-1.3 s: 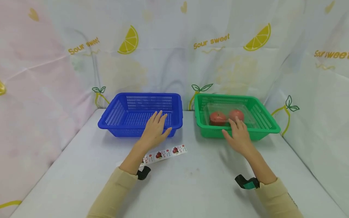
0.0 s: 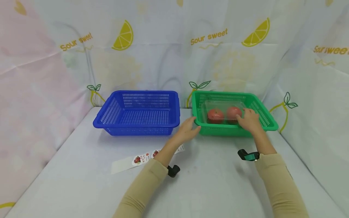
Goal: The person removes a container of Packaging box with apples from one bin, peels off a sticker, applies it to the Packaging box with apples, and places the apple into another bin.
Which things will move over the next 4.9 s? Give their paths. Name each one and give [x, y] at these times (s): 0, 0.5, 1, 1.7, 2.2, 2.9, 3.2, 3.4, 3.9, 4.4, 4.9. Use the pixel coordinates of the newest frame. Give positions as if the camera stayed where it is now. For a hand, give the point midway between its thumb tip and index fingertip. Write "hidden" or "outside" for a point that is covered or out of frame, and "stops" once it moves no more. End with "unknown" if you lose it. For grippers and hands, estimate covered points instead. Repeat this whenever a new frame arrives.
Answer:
clear plastic box with two apples: [225, 113] [225, 113] [225, 113] [225, 113] [224, 114] [224, 112] [225, 109] [226, 108] [227, 107] [226, 105] [221, 103]

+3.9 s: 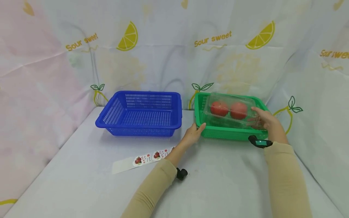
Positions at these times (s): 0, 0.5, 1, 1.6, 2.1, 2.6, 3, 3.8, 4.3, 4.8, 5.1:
clear plastic box with two apples: [230, 110] [229, 107] [224, 105] [218, 104] [216, 107] [215, 110] [211, 113] [202, 124] [195, 130] [193, 138] [190, 145]
left hand: [201, 124] [198, 124] [199, 124] [194, 120] [183, 114] [183, 110] [179, 115] [166, 125] [158, 132] [154, 141] [152, 148]
right hand: [247, 113] [252, 109] [247, 103] [240, 103] [238, 104] [240, 108] [239, 113] [232, 126] [227, 132] [221, 138] [219, 145]

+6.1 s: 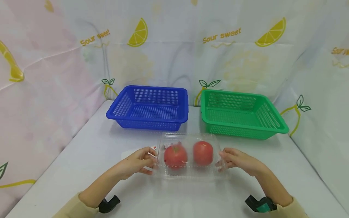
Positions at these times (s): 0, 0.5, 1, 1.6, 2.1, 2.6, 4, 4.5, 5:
left hand: [153, 160] [151, 164] [151, 165] [151, 166] [145, 163] [130, 156] [133, 159] [131, 162] [134, 159]
right hand: [218, 158] [217, 163] [217, 165] [218, 161] [218, 153] [216, 146] [186, 169] stops

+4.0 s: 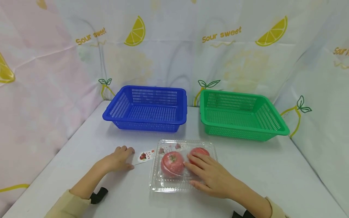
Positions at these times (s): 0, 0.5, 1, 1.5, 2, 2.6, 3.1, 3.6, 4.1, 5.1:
white sticker backing strip: [151, 154] [151, 156] [151, 156] [147, 152] [161, 159] [171, 162] [176, 162] [175, 163] [175, 164] [171, 170]
fruit label sticker: [146, 156] [146, 157] [147, 156] [146, 152] [171, 158] [183, 161] [184, 161] hidden hidden hidden
left hand: [130, 162] [128, 164] [131, 162] [133, 162] [160, 166] [174, 165] [176, 166] [175, 167] [174, 169] [168, 176]
right hand: [184, 173] [184, 174] [184, 173] [184, 174] [180, 170] [180, 165] [181, 165] [177, 165] [179, 164] [179, 171]

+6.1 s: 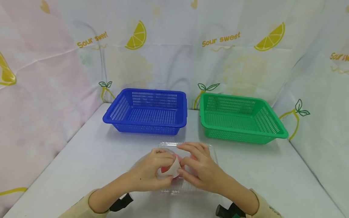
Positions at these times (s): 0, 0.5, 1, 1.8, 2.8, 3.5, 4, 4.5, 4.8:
white sticker backing strip: [171, 170] [172, 170] [168, 168] [147, 155] [144, 139] [121, 161] [116, 170] [116, 165] [116, 165]
left hand: [169, 176] [168, 177] [166, 174] [144, 153] [137, 138] [99, 171] [90, 176] [107, 164] [138, 169]
right hand: [178, 171] [180, 166] [188, 156] [193, 151] stops

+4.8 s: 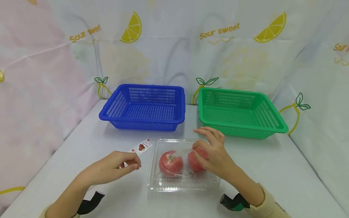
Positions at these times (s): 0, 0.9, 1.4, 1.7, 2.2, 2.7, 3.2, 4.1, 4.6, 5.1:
fruit label sticker: hidden [172, 152] [171, 152] [174, 156] [175, 167] [179, 168] [183, 161] stops
left hand: [135, 168] [168, 158] [165, 161] [166, 164] [165, 170] [169, 167] [174, 155] stops
right hand: [192, 151] [176, 163] [172, 168] [168, 171] [173, 157] [183, 162] [188, 157] stops

